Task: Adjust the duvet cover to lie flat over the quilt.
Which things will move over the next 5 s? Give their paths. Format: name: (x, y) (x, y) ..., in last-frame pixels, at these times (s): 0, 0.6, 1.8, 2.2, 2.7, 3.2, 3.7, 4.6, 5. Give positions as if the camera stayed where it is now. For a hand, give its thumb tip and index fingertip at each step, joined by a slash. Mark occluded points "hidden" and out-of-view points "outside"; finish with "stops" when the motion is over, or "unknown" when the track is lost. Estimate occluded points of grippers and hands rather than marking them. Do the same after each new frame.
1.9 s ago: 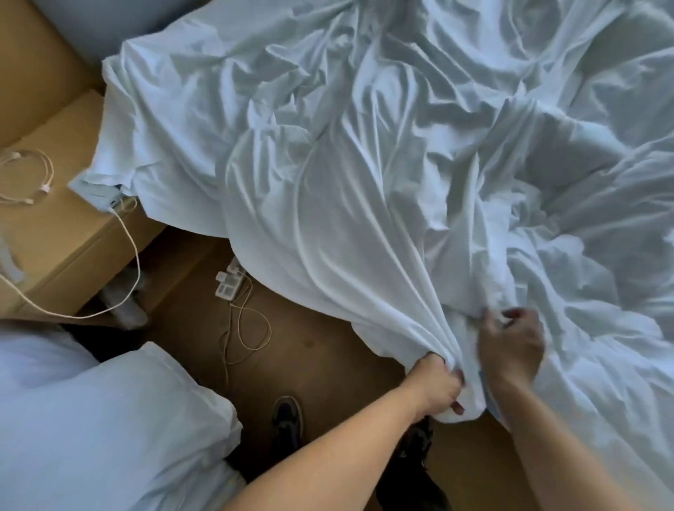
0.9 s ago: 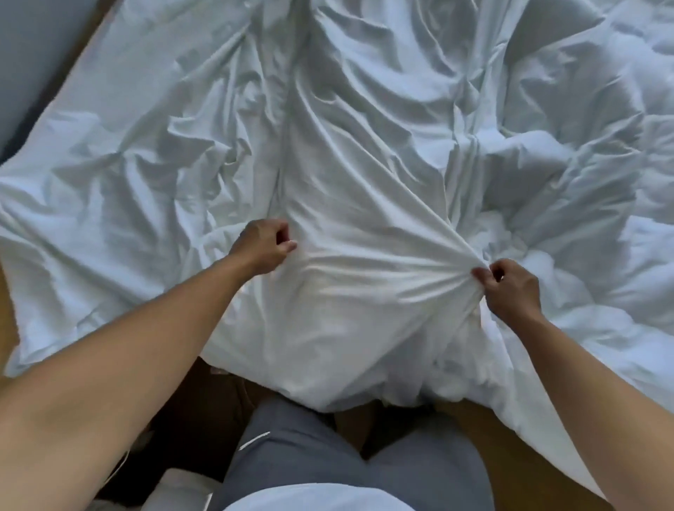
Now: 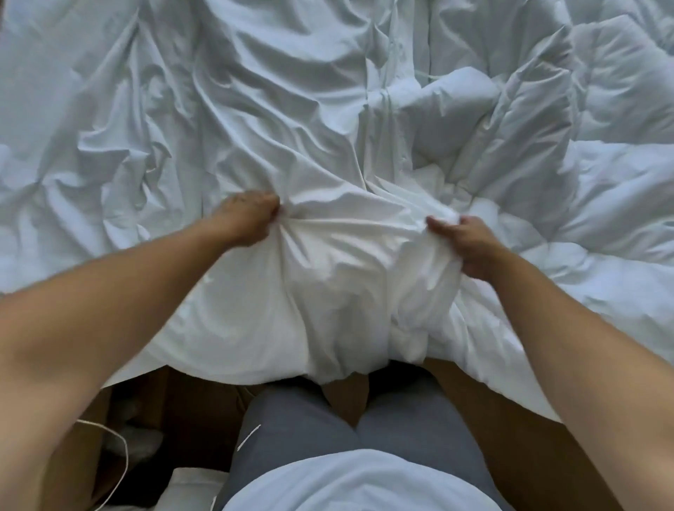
white duvet cover: (274, 169) (283, 162) (249, 177) (196, 187) (205, 177) (184, 162) (160, 161) (183, 145) (197, 157)
left hand: (269, 217)/(271, 214) (270, 174)/(251, 166) (251, 258)/(220, 220) (233, 228)/(240, 228) (242, 321)/(256, 333) (234, 325)/(209, 317) (187, 309)/(175, 300) (238, 295)/(254, 289) (281, 315)/(298, 299)
right hand: (425, 218)/(429, 228) (375, 246)/(381, 253) (397, 204)/(407, 210) (313, 201)/(328, 192) (336, 213)/(353, 209) (266, 341)/(257, 306) (191, 286)/(182, 249) (206, 237)/(215, 244) (178, 314)/(171, 294)

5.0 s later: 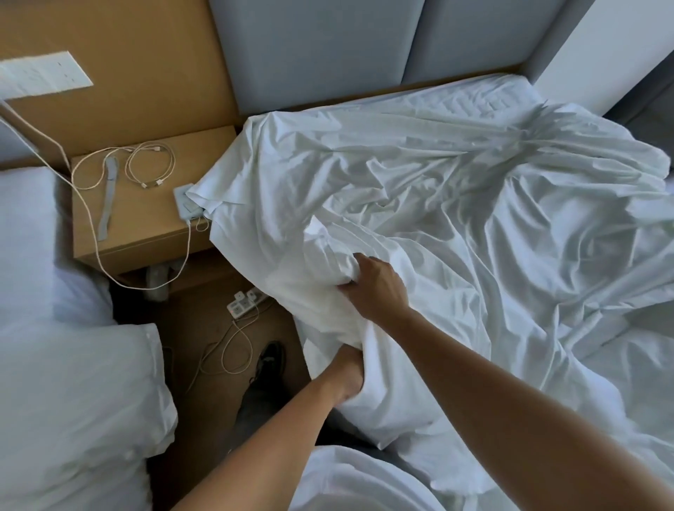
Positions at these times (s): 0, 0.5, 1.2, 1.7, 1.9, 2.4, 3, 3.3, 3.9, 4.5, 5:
white duvet cover: (448, 248) (445, 252) (439, 243) (446, 230) (442, 229) (444, 225) (437, 226) (428, 227) (416, 213) (396, 196) (387, 187)
right hand: (344, 281)/(354, 271) (310, 320)/(321, 284) (353, 276)/(356, 282) (331, 256)/(334, 265) (334, 254)/(337, 263) (319, 264)/(319, 280) (326, 274)/(318, 291) (335, 267)/(342, 278) (332, 256)/(323, 260) (350, 252)/(352, 241) (334, 232)/(331, 243)

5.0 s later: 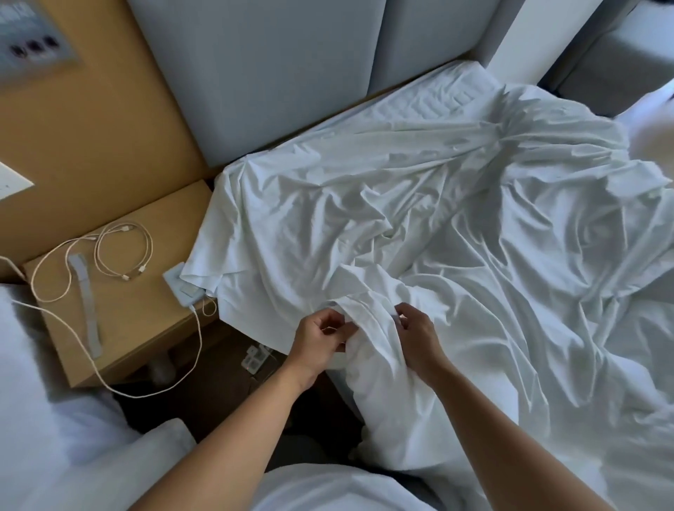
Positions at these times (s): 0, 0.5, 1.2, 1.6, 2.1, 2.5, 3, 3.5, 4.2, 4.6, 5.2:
white duvet cover: (437, 263) (476, 279) (517, 291) (522, 284) (517, 277) (507, 272) (517, 270) (518, 275) (508, 279) (510, 280) (519, 287)
left hand: (357, 324)/(351, 327) (382, 379)/(387, 375) (373, 334)/(370, 329) (406, 345)/(415, 321) (398, 307)/(398, 306) (380, 355)/(381, 347) (370, 312)/(365, 295) (401, 317)/(399, 316) (426, 399)/(418, 408) (415, 342)/(416, 332) (403, 333)/(409, 324)
right hand: (388, 316)/(389, 329) (394, 319)/(401, 334) (438, 365)/(457, 389) (421, 333)/(408, 322) (404, 336)/(420, 345) (398, 327)/(404, 343) (419, 308)/(439, 329) (426, 313)/(417, 317) (400, 306)/(415, 329) (415, 308)/(406, 331) (429, 298)/(439, 312)

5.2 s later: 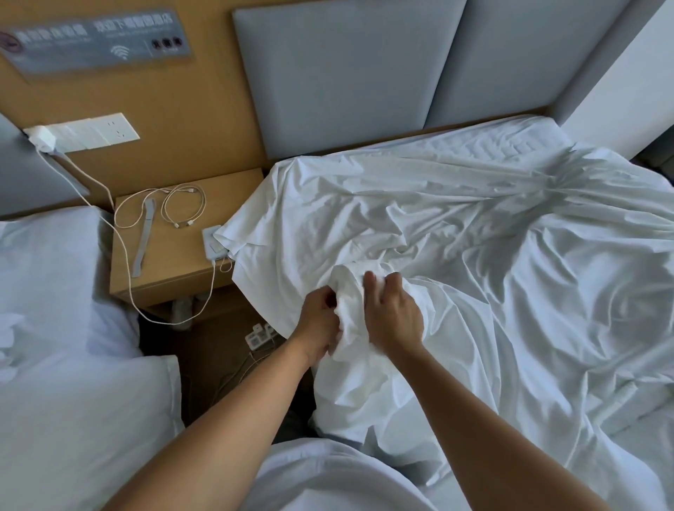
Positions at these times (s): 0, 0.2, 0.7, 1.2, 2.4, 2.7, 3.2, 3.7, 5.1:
white duvet cover: (463, 290) (464, 288) (464, 291) (452, 286) (449, 289) (446, 288) (454, 286) (453, 289) (442, 283)
left hand: (347, 303)/(357, 299) (328, 285)/(330, 285) (348, 305)/(358, 304) (340, 389)/(337, 388) (339, 301)/(329, 309) (308, 320)/(312, 322) (343, 325)/(345, 313) (336, 327)/(339, 311) (325, 332)/(342, 331)
right hand: (372, 273)/(384, 293) (385, 287)/(397, 316) (367, 325)/(357, 333) (390, 271)/(382, 280) (342, 313)/(349, 333) (355, 299)/(352, 329) (360, 300)/(355, 326) (377, 383)/(399, 403) (364, 325)/(348, 312)

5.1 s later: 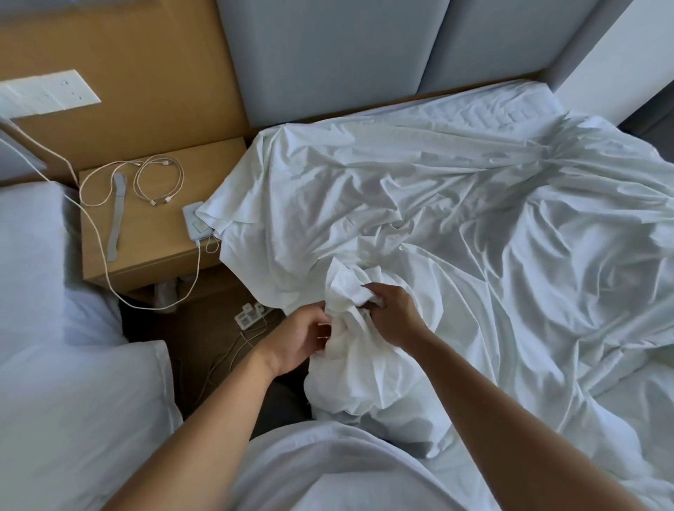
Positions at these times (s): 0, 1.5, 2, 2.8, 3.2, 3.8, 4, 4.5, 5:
white duvet cover: (453, 263) (470, 257) (468, 260) (464, 264) (459, 266) (467, 257) (463, 259) (463, 258) (465, 264)
right hand: (370, 308)/(353, 295) (377, 292)/(379, 296) unknown

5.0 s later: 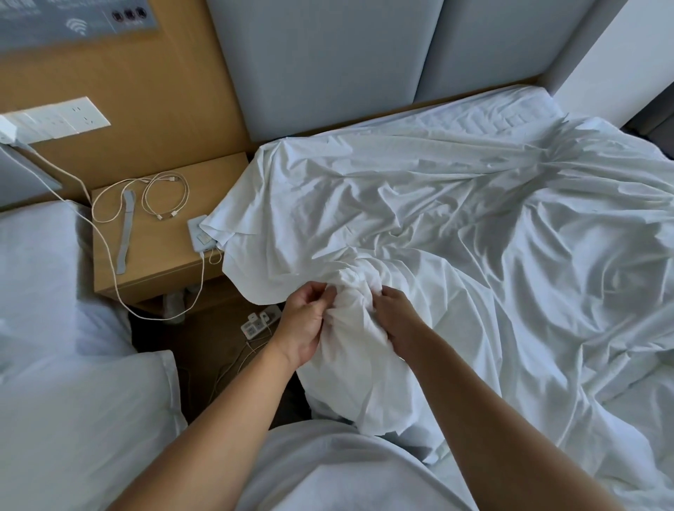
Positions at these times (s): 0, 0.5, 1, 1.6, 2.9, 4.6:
left hand: (336, 286)/(338, 292) (350, 358)/(343, 365) (344, 306)/(333, 308) (340, 312)/(336, 310) (308, 287)/(306, 274) (369, 332)/(370, 328)
right hand: (365, 294)/(357, 302) (371, 280)/(368, 286) (370, 282)/(366, 288) (365, 285)/(360, 294) (362, 294)/(375, 312) (363, 303)/(365, 306)

